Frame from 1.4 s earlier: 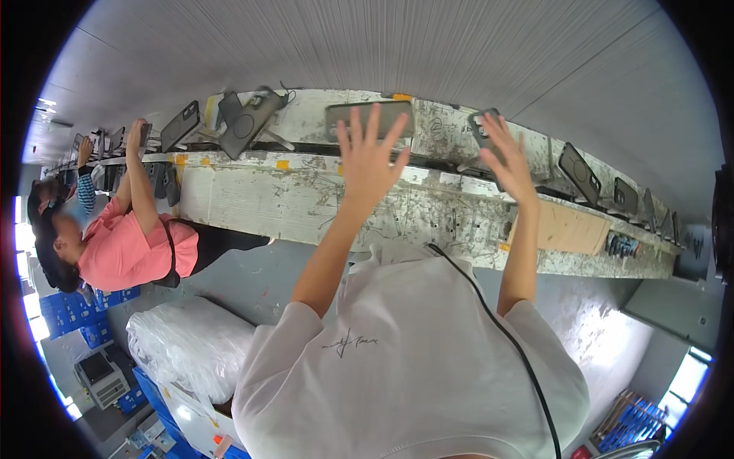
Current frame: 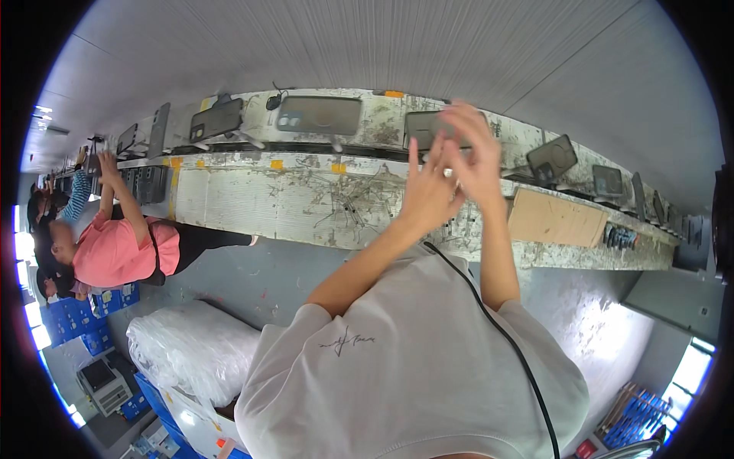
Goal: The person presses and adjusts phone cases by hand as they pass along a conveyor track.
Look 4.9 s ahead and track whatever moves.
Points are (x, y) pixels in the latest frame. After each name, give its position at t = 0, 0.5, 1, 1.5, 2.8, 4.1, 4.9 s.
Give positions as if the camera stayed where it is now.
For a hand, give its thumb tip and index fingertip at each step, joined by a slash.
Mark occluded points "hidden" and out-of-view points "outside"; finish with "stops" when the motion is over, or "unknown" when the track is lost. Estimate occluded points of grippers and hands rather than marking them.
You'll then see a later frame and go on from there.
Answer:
gray phone case: (442, 130) (546, 155) (546, 155) (546, 155) hidden hidden hidden
gray phone case: (319, 115) (445, 126) (545, 152) (602, 172) hidden hidden hidden
gray phone case: (216, 119) (216, 119) (437, 127) (539, 151) (539, 151) hidden hidden
gray phone case: (158, 130) (158, 130) (158, 130) (432, 112) (620, 181) hidden hidden
gray phone case: hidden hidden hidden (214, 116) (481, 125) (639, 188) hidden
gray phone case: hidden hidden hidden (161, 122) (373, 102) (605, 173) (605, 173)
gray phone case: hidden hidden hidden hidden (246, 112) (542, 144) (622, 184)
gray phone case: hidden hidden hidden hidden (180, 123) (433, 113) (577, 165)
gray phone case: hidden hidden hidden hidden hidden (298, 116) (486, 135)
gray phone case: hidden hidden hidden hidden hidden (211, 119) (360, 118)
left hand: (455, 186)/(466, 148) (357, 180)/(355, 154) (467, 165)/(466, 131) (380, 199)/(386, 188) (367, 126)/(387, 106) (441, 127)/(446, 101) (369, 140)/(373, 121)
right hand: (443, 145)/(443, 116) (405, 131)/(425, 106) (522, 143)/(526, 126) (411, 130)/(421, 109) (477, 137)/(469, 115) (531, 152)/(540, 128) (462, 131)/(466, 109)

